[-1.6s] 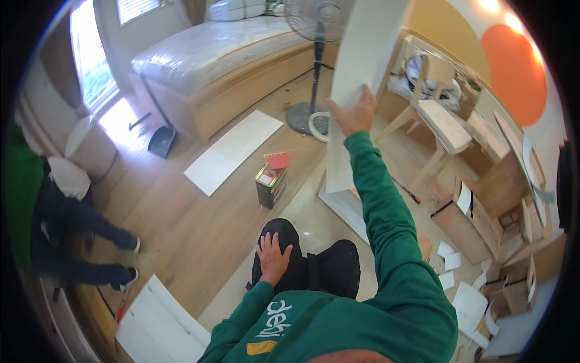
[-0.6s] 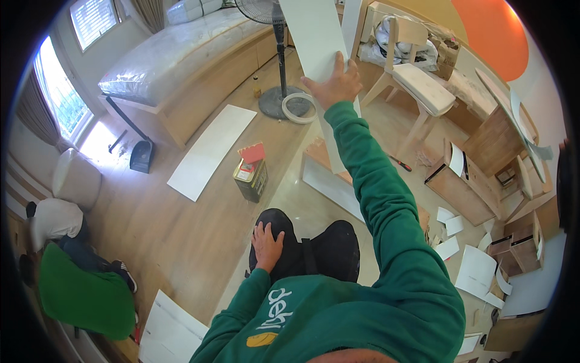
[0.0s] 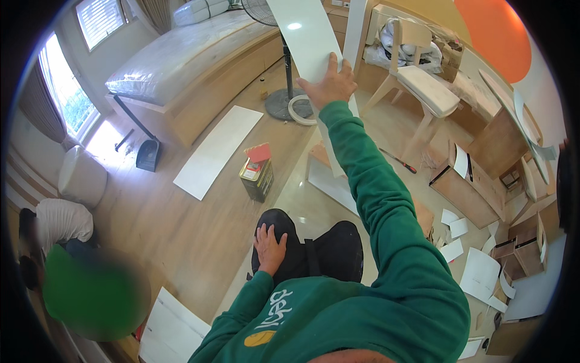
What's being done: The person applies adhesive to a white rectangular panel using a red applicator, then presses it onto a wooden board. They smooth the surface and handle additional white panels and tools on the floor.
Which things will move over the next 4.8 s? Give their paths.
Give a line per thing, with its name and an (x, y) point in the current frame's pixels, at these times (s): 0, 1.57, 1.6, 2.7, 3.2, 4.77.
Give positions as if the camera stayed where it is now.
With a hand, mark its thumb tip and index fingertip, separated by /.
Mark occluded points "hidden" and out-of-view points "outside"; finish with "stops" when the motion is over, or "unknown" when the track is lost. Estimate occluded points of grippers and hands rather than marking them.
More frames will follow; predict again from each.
long white laminate panel: (314, 50) (311, 47) (313, 48) (336, 52) (357, 63) (343, 84)
left hand: (285, 236)/(271, 226) (290, 237)/(276, 224) (290, 237)/(275, 224) (289, 124)/(315, 127) unknown
right hand: (302, 81)/(335, 55) (297, 77)/(334, 53) (298, 78)/(335, 53) (302, 76)/(364, 78) (316, 82)/(379, 83) (327, 67)/(351, 51)

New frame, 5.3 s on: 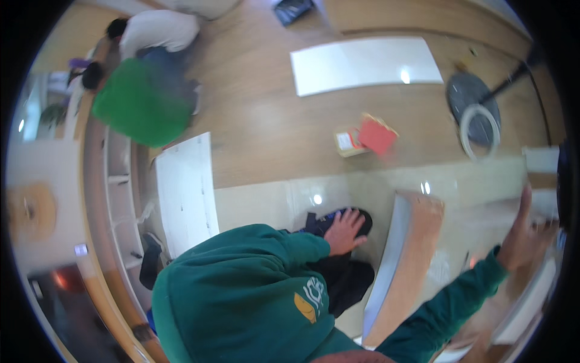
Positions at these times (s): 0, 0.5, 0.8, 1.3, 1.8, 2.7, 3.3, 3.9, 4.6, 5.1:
long white laminate panel: (535, 213) (490, 271) (506, 267) (506, 209) (522, 198) (531, 228) (535, 257) (439, 262) (509, 232) (533, 228)
left hand: (363, 238)/(361, 217) (356, 230)/(358, 208) (359, 242)/(360, 223) (361, 234)/(361, 213) (358, 235)/(360, 214) (332, 222)/(348, 211) (342, 242)/(352, 232) (346, 250)/(353, 238) stops

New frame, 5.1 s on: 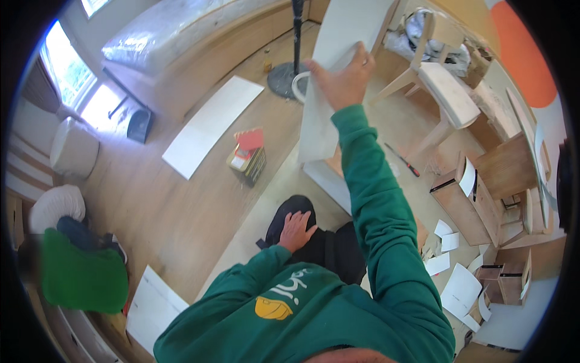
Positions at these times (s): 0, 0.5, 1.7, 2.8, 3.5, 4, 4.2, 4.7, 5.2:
long white laminate panel: (339, 45) (336, 64) (341, 37) (354, 68) (359, 78) (356, 76) (356, 51) (352, 72) (352, 85)
right hand: (311, 65)/(363, 45) (308, 75)/(364, 59) (309, 69)/(364, 56) (338, 46)/(386, 31) (339, 61)/(386, 38) (339, 65)/(382, 40) (334, 70)/(376, 48) (340, 66)/(378, 47) (339, 72)/(376, 51)

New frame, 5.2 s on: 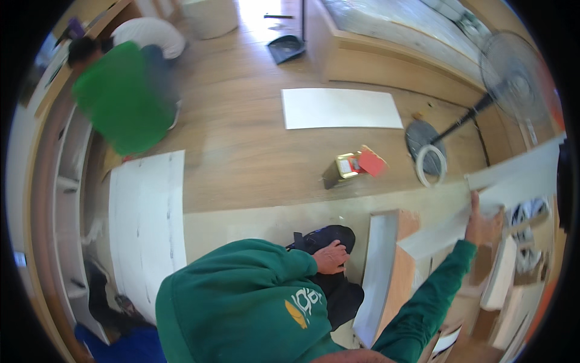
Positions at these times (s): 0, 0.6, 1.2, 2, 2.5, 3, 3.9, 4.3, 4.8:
long white laminate panel: (471, 211) (494, 195) (479, 240) (406, 332) (413, 320) (392, 324) (405, 306) (417, 285) (410, 281)
left hand: (343, 270)/(346, 258) (340, 268)/(346, 254) (419, 236)/(424, 245) (389, 336)/(435, 277) (407, 341)/(465, 283) (376, 360)/(425, 309) (407, 260)/(407, 255) (407, 240)/(407, 238) (401, 230)/(398, 219)
right hand: (474, 194)/(504, 207) (473, 189)/(504, 206) (506, 235)/(515, 249) outside (360, 349)/(375, 352) outside (384, 362)/(397, 361) (409, 338)/(419, 334) (411, 320)/(421, 317)

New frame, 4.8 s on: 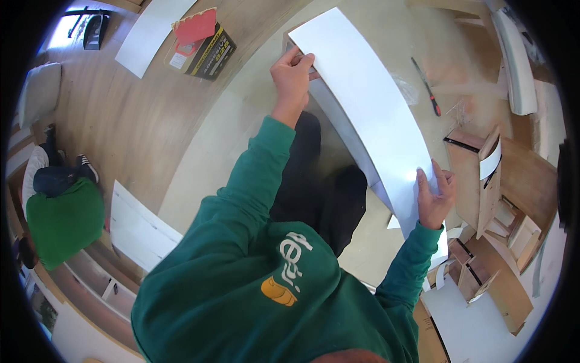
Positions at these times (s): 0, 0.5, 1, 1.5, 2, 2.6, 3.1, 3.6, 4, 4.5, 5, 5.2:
long white laminate panel: (382, 118) (381, 106) (372, 100) stops
left hand: (314, 55)/(303, 45) (317, 51)/(300, 43) (312, 53)/(294, 46) (309, 56)/(302, 45) (313, 56)/(301, 46) (313, 59)/(302, 49) (312, 56)/(298, 49) (294, 30)/(290, 31) (296, 34)/(293, 34) (291, 40)/(295, 34) stops
right hand: (421, 173)/(434, 162) (421, 163)/(435, 152) (419, 159)/(432, 149) (420, 161)/(432, 149) (422, 164)/(434, 151) (425, 169)/(438, 157) (423, 163)/(436, 150) (426, 162)/(439, 150) (428, 162)/(441, 152) stops

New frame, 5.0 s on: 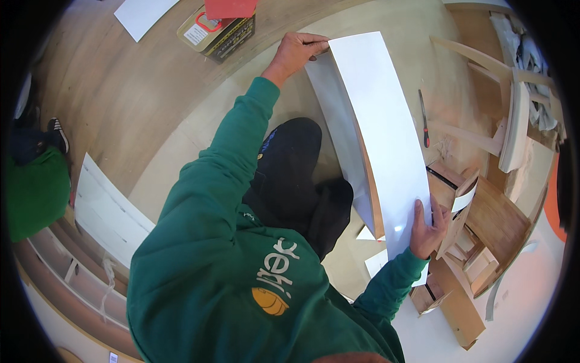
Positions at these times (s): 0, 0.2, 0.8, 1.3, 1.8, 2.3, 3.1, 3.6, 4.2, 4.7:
long white laminate panel: (390, 138) (390, 138) (391, 142) (386, 143) (382, 139) (378, 140) (383, 155) (381, 156) (380, 166) (384, 177)
left hand: (326, 45)/(328, 42) (325, 44)/(327, 41) (369, 133)/(356, 110) (365, 138)/(352, 117) (363, 141)/(356, 124) (365, 153)/(357, 136) (366, 191)/(373, 172) (364, 198)/(364, 177) (366, 194)/(368, 195) (370, 202)/(370, 207)
right hand: (420, 203)/(432, 197) (419, 202)/(432, 197) (414, 197)/(427, 189) (406, 185)/(418, 178) (401, 178)/(412, 172) (395, 171)/(406, 166) (392, 164)/(402, 156) (389, 165)/(399, 156) (386, 160)/(392, 153) (388, 157)/(389, 150)

